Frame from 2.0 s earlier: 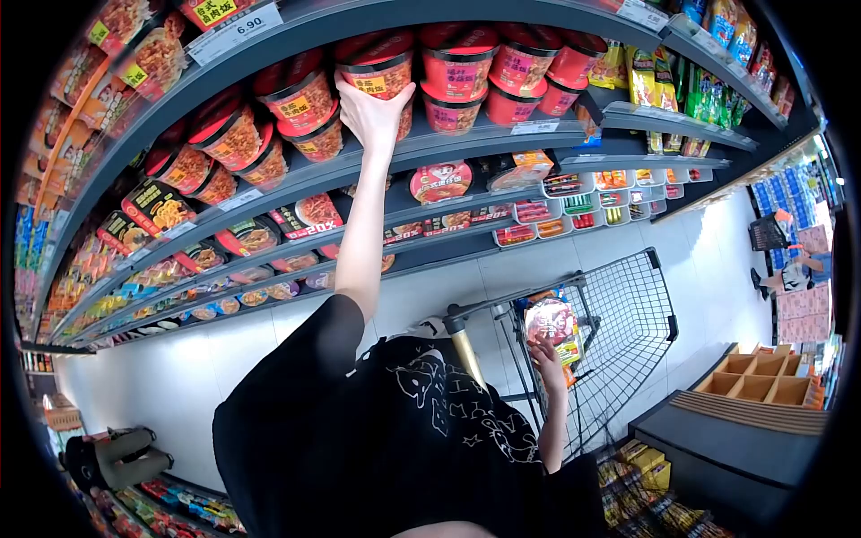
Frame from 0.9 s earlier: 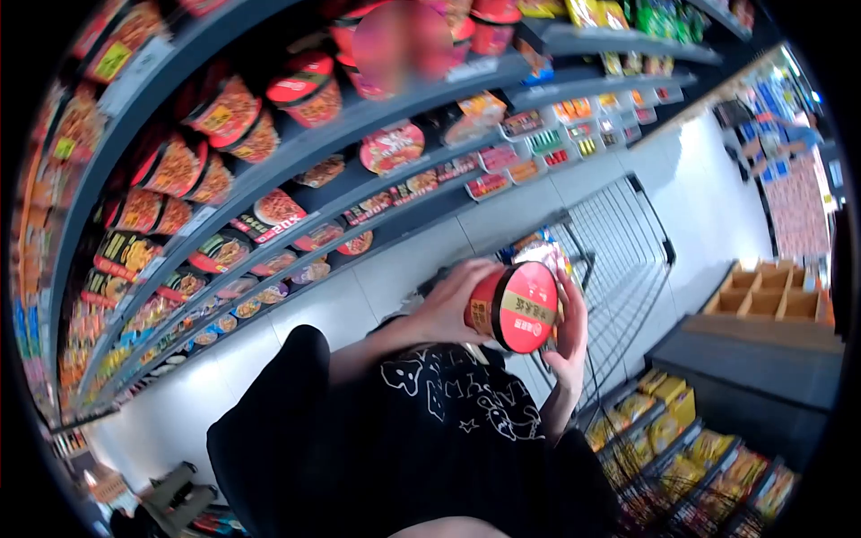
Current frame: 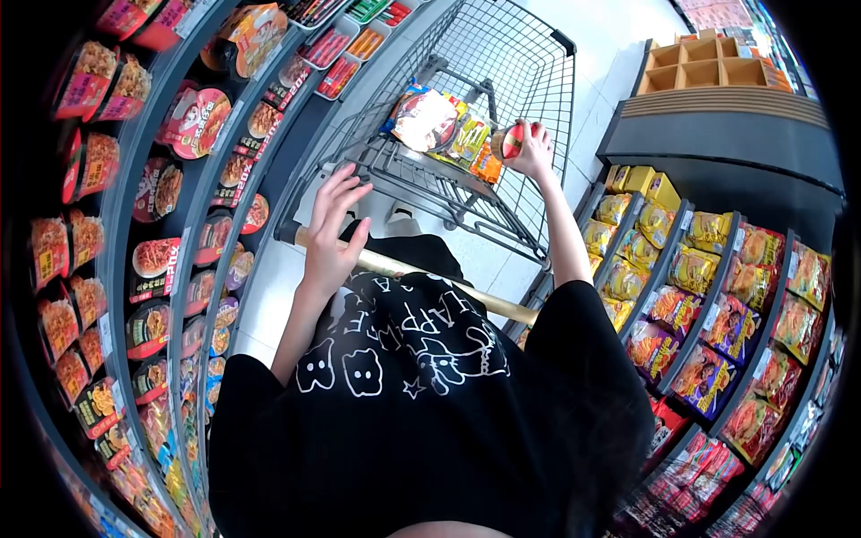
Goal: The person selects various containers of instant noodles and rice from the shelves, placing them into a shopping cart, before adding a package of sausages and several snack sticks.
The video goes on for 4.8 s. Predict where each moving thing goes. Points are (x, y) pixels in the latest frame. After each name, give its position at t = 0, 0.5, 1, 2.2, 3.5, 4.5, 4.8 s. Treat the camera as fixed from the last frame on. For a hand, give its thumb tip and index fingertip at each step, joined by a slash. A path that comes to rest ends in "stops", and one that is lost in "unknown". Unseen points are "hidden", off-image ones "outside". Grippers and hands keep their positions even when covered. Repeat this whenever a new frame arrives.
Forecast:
red instant rice tub with yellow label: (509, 143) (479, 153) (469, 148) stops
orange instant noodle bowl: (246, 38) (246, 38) (246, 38) (246, 38) (249, 37) (413, 103) (447, 85)
left hand: (366, 220)/(370, 187) (364, 241)/(363, 216) (356, 247)/(358, 224) (188, 161)/(170, 157) (248, 62)/(220, 31) (355, 110)/(350, 89) (350, 170)/(354, 141)
right hand: (506, 161)/(520, 119) (466, 168)/(483, 131) (439, 134)/(469, 110) (430, 188)/(429, 162) (434, 215)/(456, 185) (466, 128)/(450, 113) (465, 96)/(464, 97)

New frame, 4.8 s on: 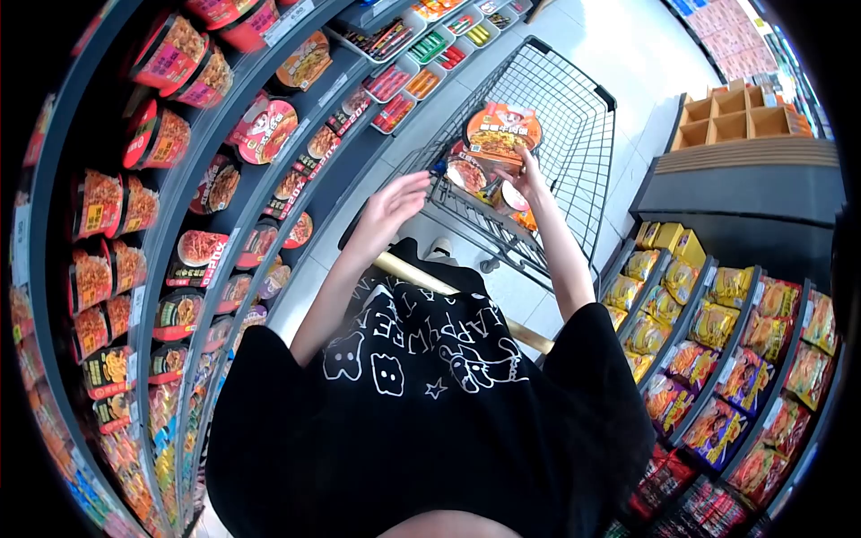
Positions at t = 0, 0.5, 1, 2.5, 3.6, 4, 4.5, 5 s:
orange instant noodle bowl: (502, 134) (488, 151) (472, 160) stops
red instant rice tub with orange label: (97, 203) (97, 203) (97, 203) (82, 207) (531, 170) (541, 178) (519, 182) (545, 147)
left hand: (421, 199)/(426, 175) (400, 225)/(401, 200) (410, 233)/(409, 207) (101, 181)/(63, 252) (454, 247)/(441, 194) (441, 234)/(446, 214) stops
right hand: (517, 146)/(515, 147) (494, 171)/(491, 170) (475, 187)/(478, 180) (500, 176)/(513, 153) (569, 186)/(565, 175) (560, 191)/(562, 189) (529, 195)/(530, 195) (553, 163)/(563, 160)

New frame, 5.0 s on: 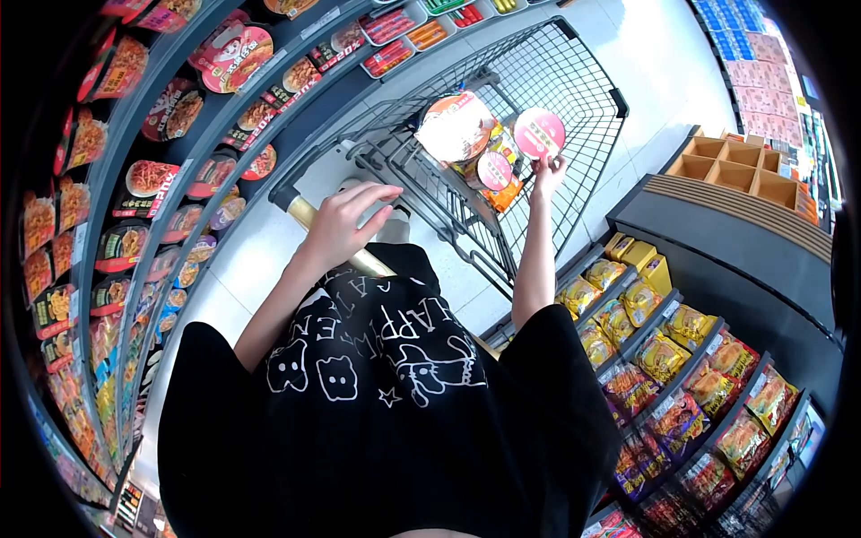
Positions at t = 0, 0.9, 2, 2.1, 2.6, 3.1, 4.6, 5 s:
red instant rice tub with orange label: (538, 134) (437, 125) stops
red instant rice tub with pink label: hidden hidden hidden hidden hidden (315, 64) (518, 210) (507, 201)
left hand: (389, 209)/(397, 191) (381, 207)/(391, 189) (190, 80)/(174, 61) unknown
right hand: (542, 153)/(553, 153) (518, 156)/(514, 163) (488, 190)/(495, 182) (493, 195)/(500, 187) (493, 174)/(501, 163) (497, 154)/(497, 142) (526, 210)/(517, 178) (505, 199)/(507, 177)

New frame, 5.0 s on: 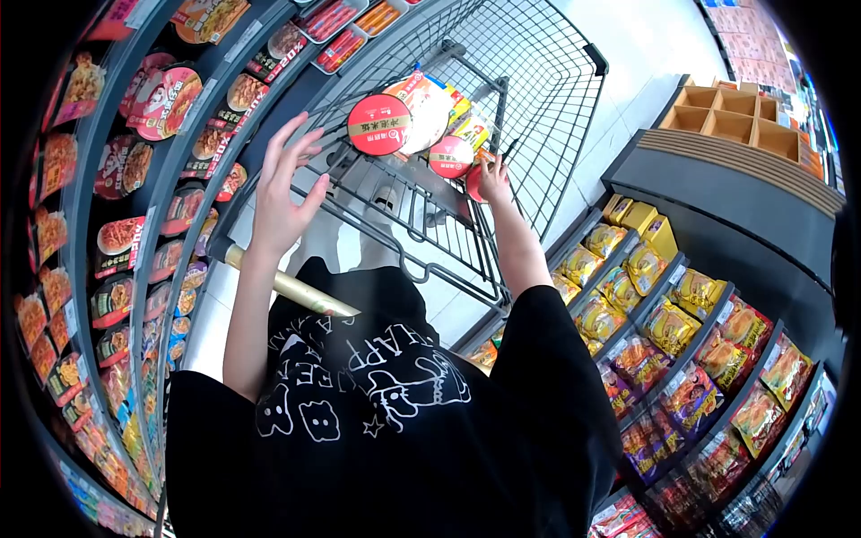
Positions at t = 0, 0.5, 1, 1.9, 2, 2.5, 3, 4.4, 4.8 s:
red instant rice tub with pink label: hidden hidden hidden hidden hidden (270, 236) (277, 278) (477, 171) (478, 171)
left hand: (323, 176)/(322, 131) (324, 173)/(327, 132) (156, 141)/(144, 118) unknown
right hand: (480, 182)/(479, 158) (459, 195)/(478, 175) (416, 198)/(413, 172) (413, 223)/(422, 184) (408, 226)/(420, 183) (277, 314)/(268, 194) (289, 351)/(236, 280) (468, 180)/(505, 158) (480, 193)/(512, 174)

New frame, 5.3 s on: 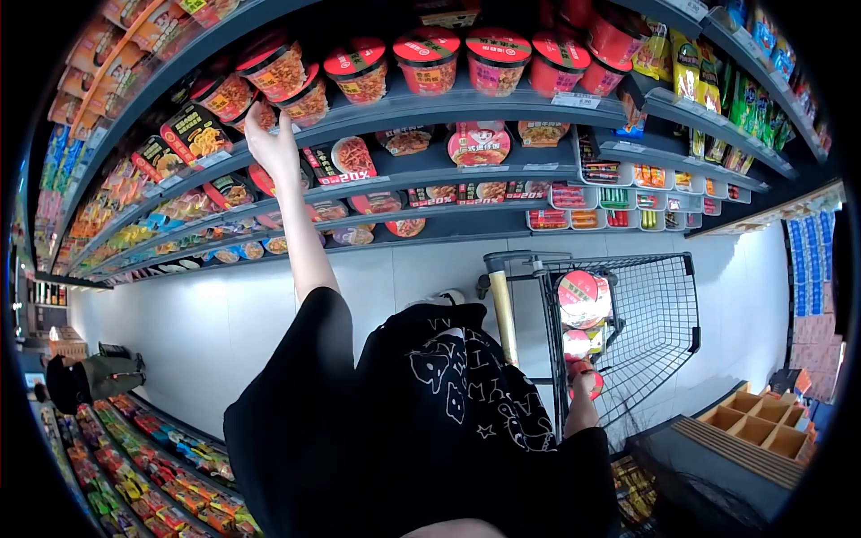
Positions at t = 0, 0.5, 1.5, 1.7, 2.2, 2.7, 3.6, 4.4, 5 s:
red instant rice tub with black rim: (274, 67) (270, 62) (542, 336) (526, 338) (614, 348) (574, 349) (535, 353) stops
wire shopping cart: (609, 336) (609, 336) (609, 336) (609, 336) (609, 336) (609, 336) (605, 316) (546, 321) (458, 346)
left hand: (284, 109)/(260, 104) (304, 66)/(236, 72) (518, 348)/(560, 302) (520, 344)/(562, 312) (531, 327)/(547, 319) (525, 317)/(539, 312) (504, 331)/(516, 321) (453, 325)/(465, 312) (373, 324)/(374, 315)
right hand: (577, 371)/(581, 374) (574, 367)/(573, 370) (518, 366)/(602, 304) (527, 370)/(602, 312) (603, 347)/(648, 335) (568, 354)/(603, 336) (552, 355)/(574, 334) (470, 349)/(483, 357) (378, 352)/(402, 349)

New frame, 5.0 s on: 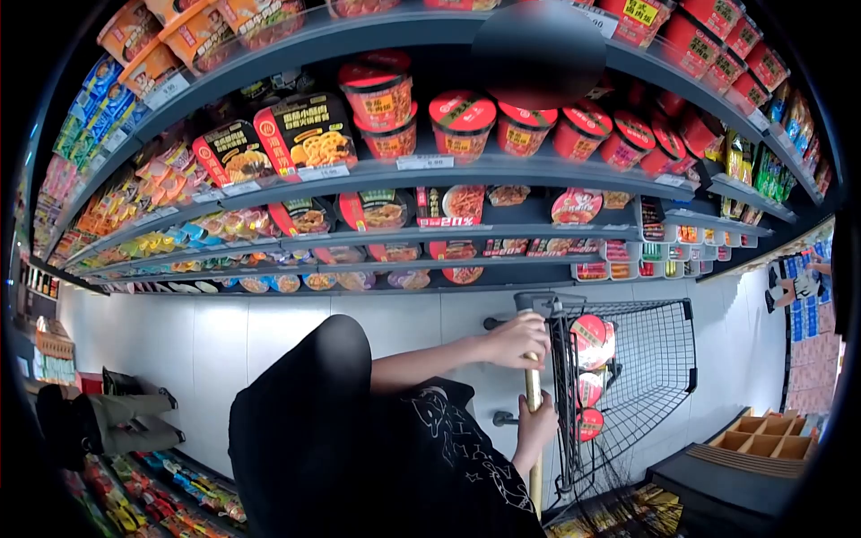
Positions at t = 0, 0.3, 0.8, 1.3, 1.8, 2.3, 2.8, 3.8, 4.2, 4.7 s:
red and yellow noodle cup: hidden hidden (253, 221) (253, 221) (254, 221) (242, 236) (219, 328) (237, 386) (326, 420) (326, 426)
wire shopping cart: (616, 381) (595, 382) (575, 376) (557, 378) (524, 388) (491, 401) (441, 409) (394, 416) stops
left hand: (540, 371)/(535, 363) (513, 361)/(506, 356) (468, 353)/(466, 350) (274, 240)/(267, 226) (255, 214)/(249, 200) (248, 247)/(235, 220) (208, 346)/(196, 294) (208, 390)/(210, 367) (212, 378)/(226, 369) (211, 366)/(221, 360)
right hand: (521, 397)/(542, 392) (490, 398)/(506, 389) (442, 387)/(462, 369) (420, 358)/(431, 347) (374, 355)/(384, 350) (318, 361)/(333, 356) (259, 367)/(273, 365) (228, 395)/(261, 393) (311, 424)/(329, 420) (316, 426)/(332, 423)

